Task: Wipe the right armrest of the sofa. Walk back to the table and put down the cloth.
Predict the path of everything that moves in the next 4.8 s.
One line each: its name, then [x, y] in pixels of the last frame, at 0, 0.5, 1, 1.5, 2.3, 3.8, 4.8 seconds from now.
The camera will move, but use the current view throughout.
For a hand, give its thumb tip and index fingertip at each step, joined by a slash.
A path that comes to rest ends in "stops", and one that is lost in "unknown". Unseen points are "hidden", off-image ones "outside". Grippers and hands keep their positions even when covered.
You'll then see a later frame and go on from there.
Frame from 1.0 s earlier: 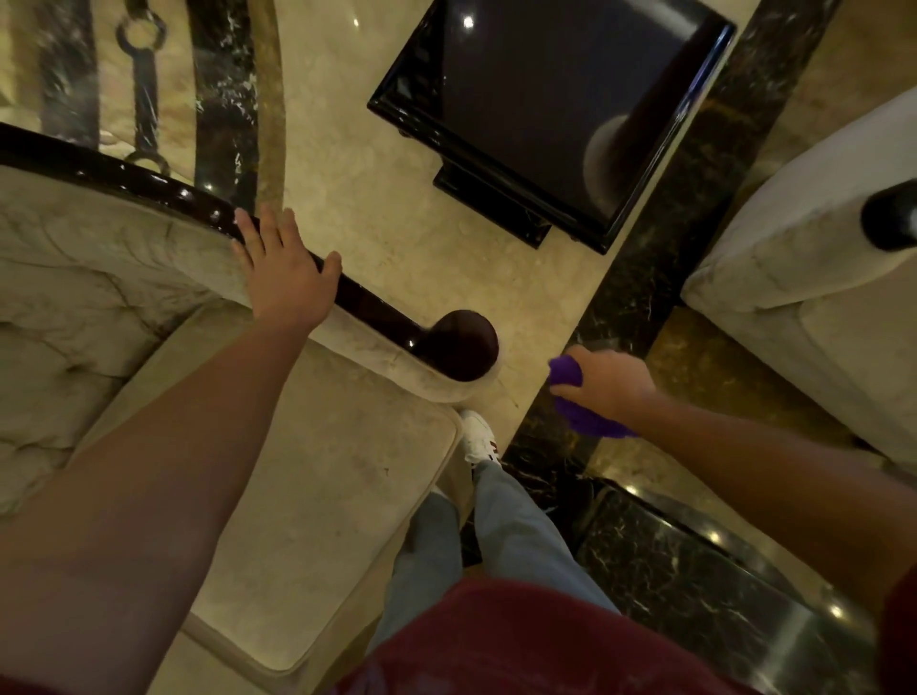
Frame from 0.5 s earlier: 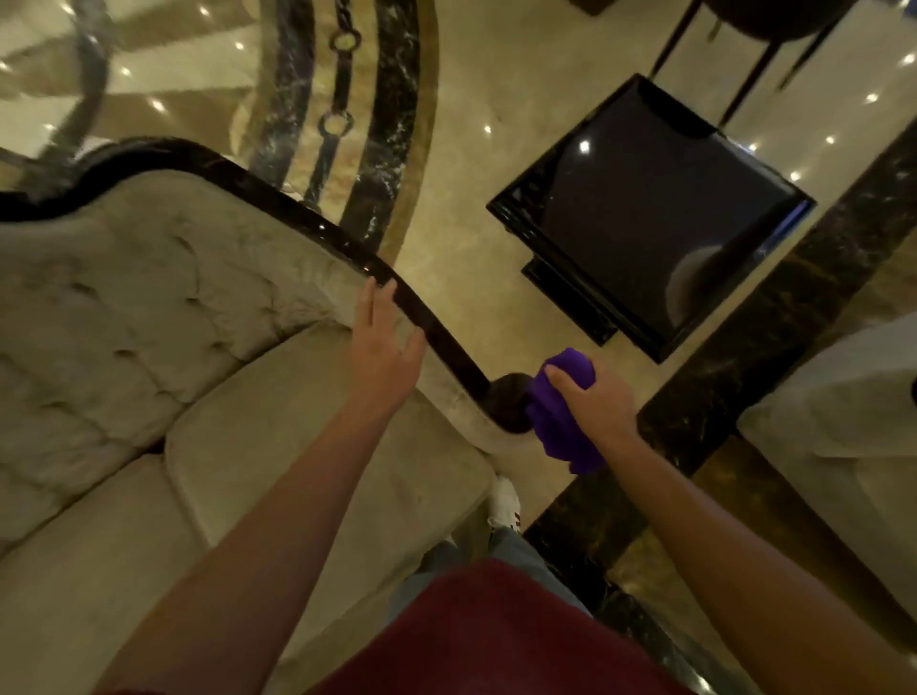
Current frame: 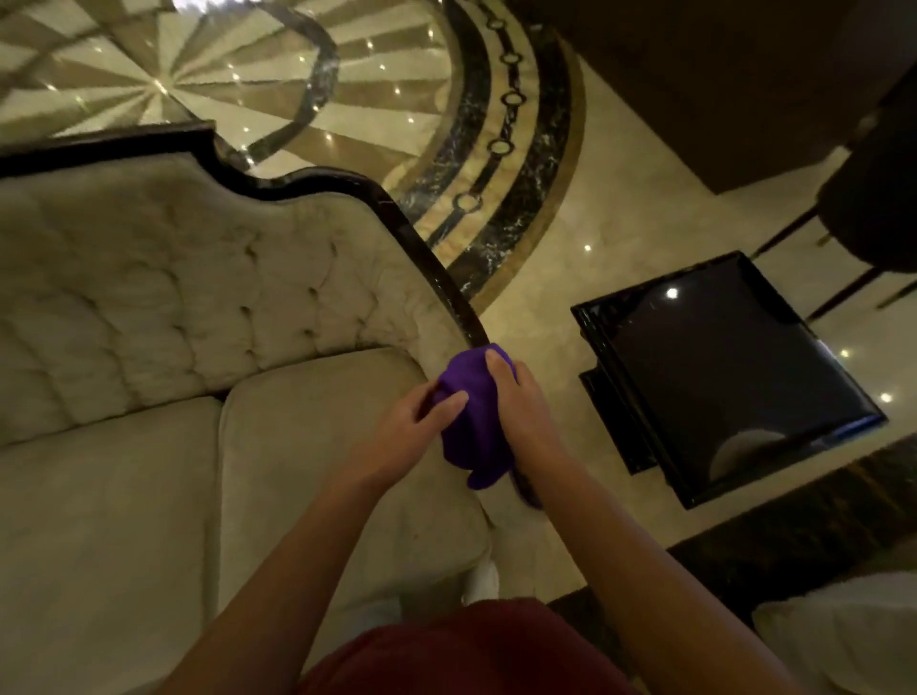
purple cloth: [476, 414] [336, 425] [66, 531] outside outside outside outside
left hand: [466, 394]/[468, 386] [318, 409]/[309, 388] outside outside outside outside outside
right hand: [491, 354]/[485, 363] [334, 362]/[341, 364] [114, 423]/[147, 440] outside outside outside outside

